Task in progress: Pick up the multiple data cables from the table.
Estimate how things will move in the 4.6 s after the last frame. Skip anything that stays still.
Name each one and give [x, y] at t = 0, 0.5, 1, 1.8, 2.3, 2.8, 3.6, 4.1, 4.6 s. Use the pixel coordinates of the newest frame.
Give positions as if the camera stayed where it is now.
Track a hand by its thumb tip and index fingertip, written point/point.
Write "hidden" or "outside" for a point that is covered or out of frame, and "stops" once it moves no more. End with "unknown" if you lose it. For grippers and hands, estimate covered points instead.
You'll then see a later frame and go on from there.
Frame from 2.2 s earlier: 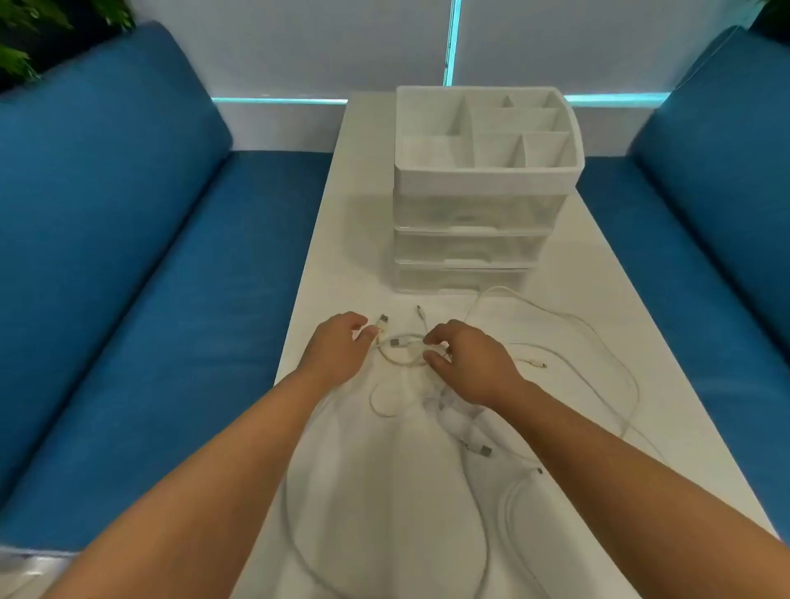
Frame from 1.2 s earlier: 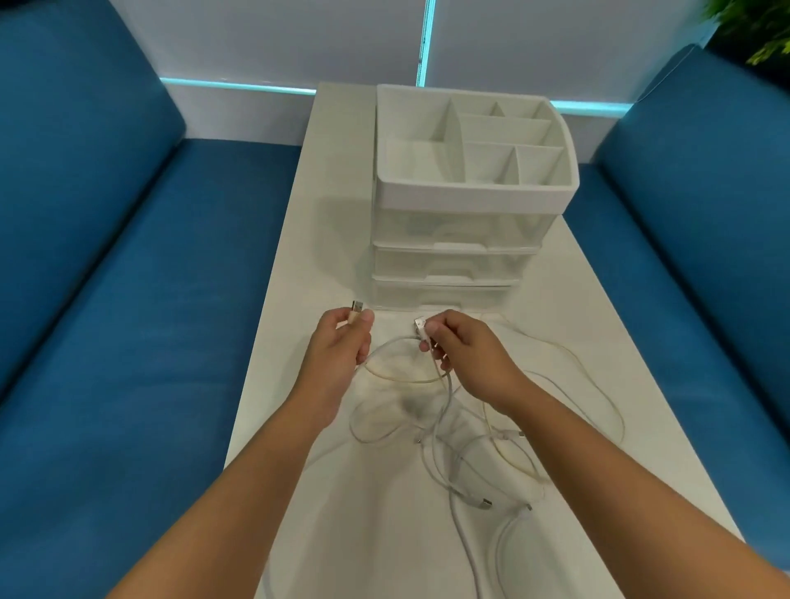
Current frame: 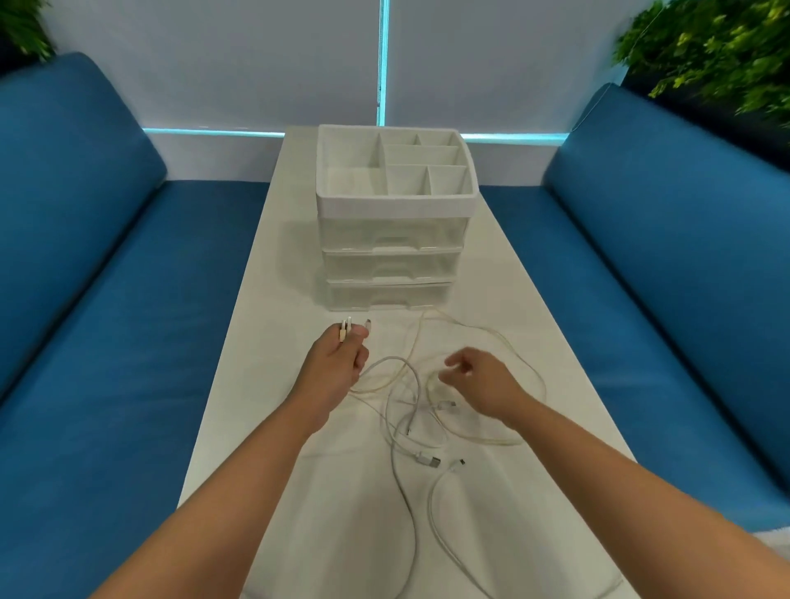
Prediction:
bunch of white data cables: [401, 389] [401, 400] [387, 395] [394, 378] [384, 376] [392, 374] [385, 378] [375, 386] [383, 363]
left hand: [360, 324]/[369, 337] [341, 320]/[354, 328] [336, 331]/[351, 338] [342, 301]/[361, 308] [345, 303]/[370, 307] [361, 307]/[382, 315] [366, 318]/[379, 325] [334, 313]/[348, 320] [377, 309]/[392, 313]
right hand: [440, 371]/[446, 365] [451, 388]/[454, 390] [407, 349]/[403, 346] [403, 313]/[400, 326] [372, 301]/[359, 307] [382, 304]/[373, 308] [388, 310]/[384, 305] [405, 411]/[406, 417] [366, 303]/[380, 325]

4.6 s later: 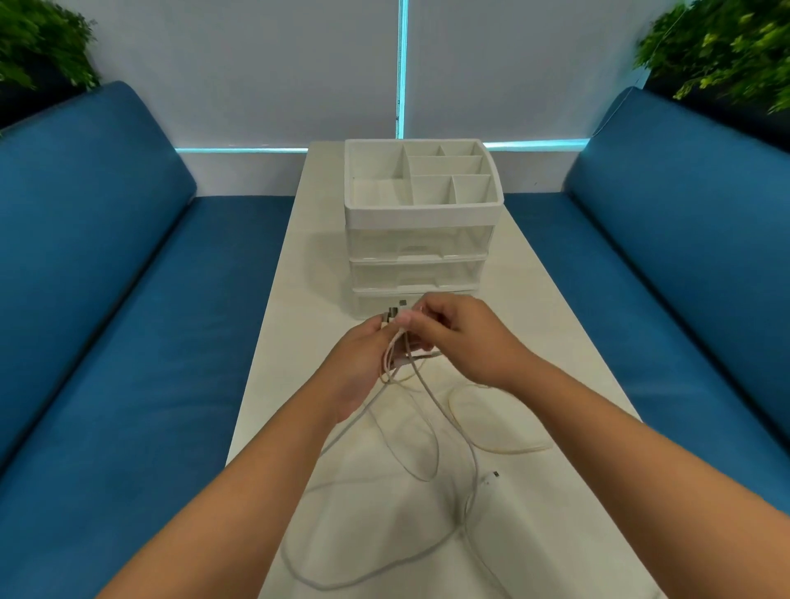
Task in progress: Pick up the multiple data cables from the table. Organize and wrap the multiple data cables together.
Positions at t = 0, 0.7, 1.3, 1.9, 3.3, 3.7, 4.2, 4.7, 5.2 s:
bunch of white data cables: [413, 371] [408, 367] [386, 375] [402, 360] [416, 357] [421, 350] [419, 363] [425, 359] [421, 369]
left hand: [406, 317]/[421, 321] [398, 308]/[422, 308] [367, 302]/[374, 302] [374, 290]/[386, 275] [414, 301]/[414, 268] [397, 254]/[408, 239] [400, 267]/[410, 250] [406, 261]/[456, 289] [402, 273]/[412, 301]
right hand: [398, 310]/[410, 333] [386, 288]/[419, 308] [405, 361]/[406, 345] [422, 349]/[404, 341] [401, 337]/[408, 379] [398, 393]/[394, 350] [386, 320]/[391, 321] [400, 277]/[394, 301] [405, 302]/[387, 334]

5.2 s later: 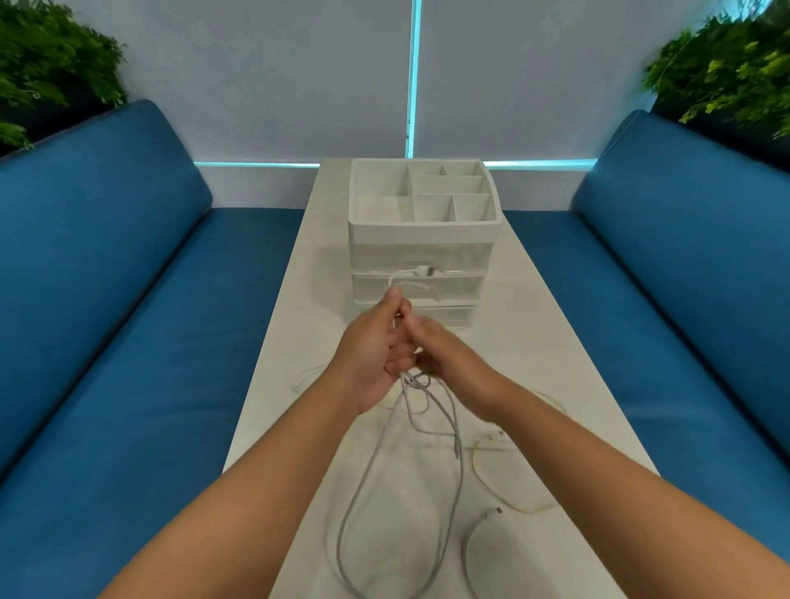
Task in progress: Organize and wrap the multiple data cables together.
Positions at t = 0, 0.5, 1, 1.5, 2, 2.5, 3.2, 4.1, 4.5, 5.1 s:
bunch of white data cables: [413, 380] [402, 366] [395, 354] [403, 356] [398, 344] [389, 325] [381, 328] [382, 328] [393, 314] [400, 336]
left hand: [398, 287]/[407, 314] [351, 264]/[361, 289] [349, 262]/[359, 284] [349, 281]/[361, 299] [342, 275]/[359, 290] [331, 271]/[351, 280] [309, 242]/[327, 255] [318, 249]/[340, 264] [360, 260]/[388, 254] [378, 264]/[402, 276]
right hand: [400, 315]/[383, 345] [428, 390]/[394, 376] [381, 362]/[389, 376] [412, 350]/[414, 370] [374, 353]/[407, 379] [389, 338]/[378, 347] [455, 345]/[451, 315] [447, 339]/[467, 323] [364, 321]/[365, 300] [394, 338]/[387, 364]

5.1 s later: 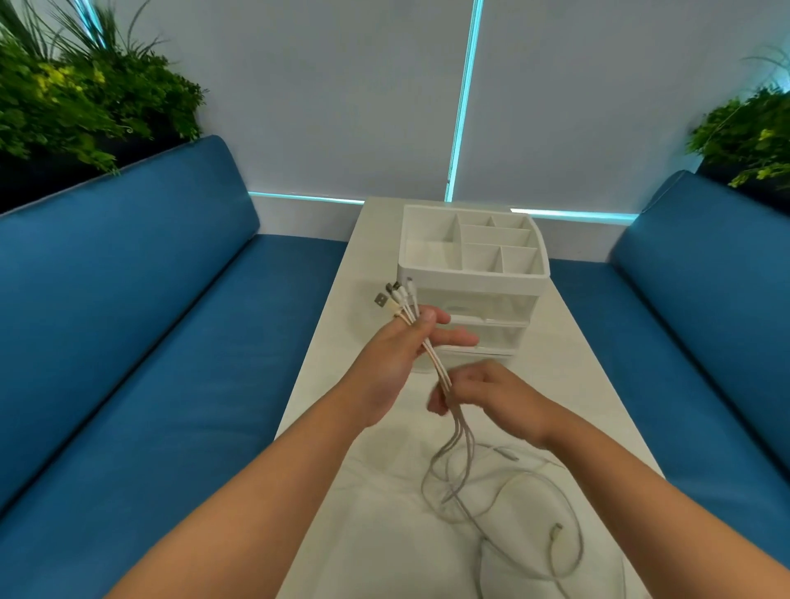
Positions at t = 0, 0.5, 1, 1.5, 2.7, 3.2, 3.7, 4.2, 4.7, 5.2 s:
bunch of white data cables: [447, 385] [444, 365] [449, 364] [438, 384] [436, 385] [444, 388] [446, 393] [439, 365] [445, 358] [452, 365]
left hand: [431, 312]/[452, 325] [431, 304]/[451, 307] [432, 296]/[445, 300] [411, 273]/[441, 303] [393, 246]/[396, 285] [360, 207]/[380, 242] [379, 219]/[414, 285] [381, 208]/[414, 273] [412, 214]/[428, 266] [384, 210]/[411, 265]
right hand: [442, 387]/[432, 413] [421, 352]/[429, 395] [446, 356]/[455, 404] [437, 376]/[445, 419] [433, 385]/[449, 436] [448, 398]/[459, 440] [451, 395]/[470, 442] [432, 365]/[432, 403] [437, 358]/[426, 378] [450, 358]/[448, 389]

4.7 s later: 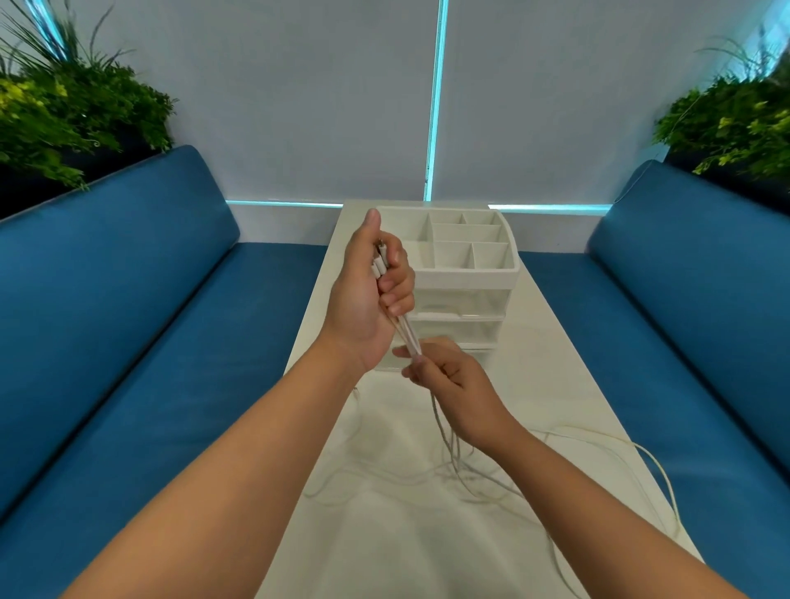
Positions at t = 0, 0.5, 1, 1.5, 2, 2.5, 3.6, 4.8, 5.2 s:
bunch of white data cables: [416, 356] [423, 362] [421, 362] [434, 367] [419, 387] [421, 376] [431, 378] [435, 389] [438, 393]
left hand: [374, 217]/[393, 267] [347, 213]/[377, 266] [336, 214]/[370, 265] [306, 213]/[346, 257] [293, 211]/[334, 253] [266, 198]/[314, 241] [274, 179]/[327, 230] [320, 206]/[365, 255] [352, 196]/[390, 255]
right hand: [410, 356]/[401, 376] [423, 356]/[422, 385] [422, 363]/[439, 395] [424, 378]/[455, 399] [420, 393]/[434, 407] [437, 384]/[453, 419] [443, 395]/[437, 407] [444, 409]/[436, 374] [401, 323]/[395, 345]

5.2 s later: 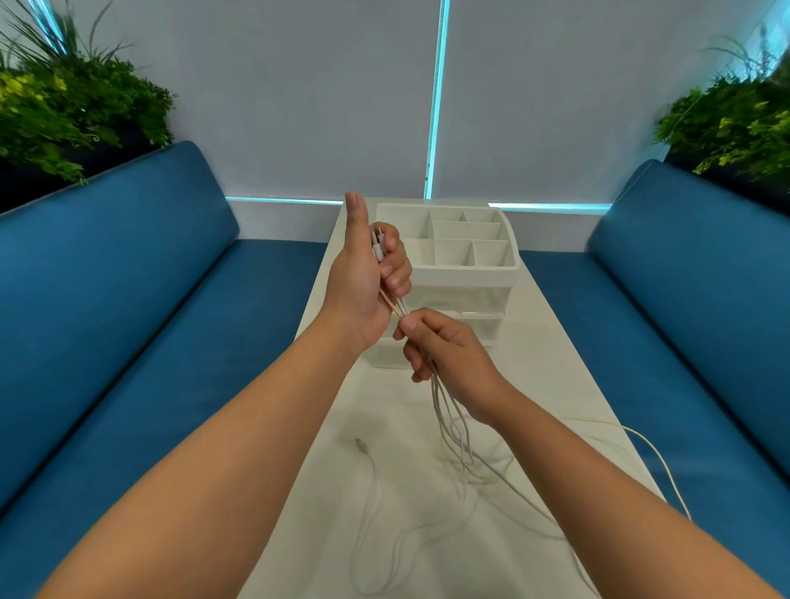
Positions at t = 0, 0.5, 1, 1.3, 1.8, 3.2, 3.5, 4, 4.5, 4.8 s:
bunch of white data cables: [438, 389] [436, 381] [408, 352] [412, 359] [406, 357] [423, 359] [433, 350] [439, 367] [441, 374] [444, 363]
left hand: [354, 192]/[392, 252] [322, 197]/[370, 253] [280, 175]/[330, 236] [271, 181]/[322, 236] [277, 169]/[323, 227] [292, 169]/[334, 225] [303, 173]/[329, 228] [309, 170]/[335, 224] [305, 163]/[332, 218] [303, 179]/[330, 226]
right hand: [402, 319]/[395, 342] [411, 341]/[403, 372] [411, 348]/[417, 395] [413, 364]/[400, 376] [410, 362]/[415, 388] [431, 362]/[436, 393] [440, 354]/[438, 371] [454, 381]/[442, 397] [451, 391]/[436, 402] [458, 369]/[454, 392]

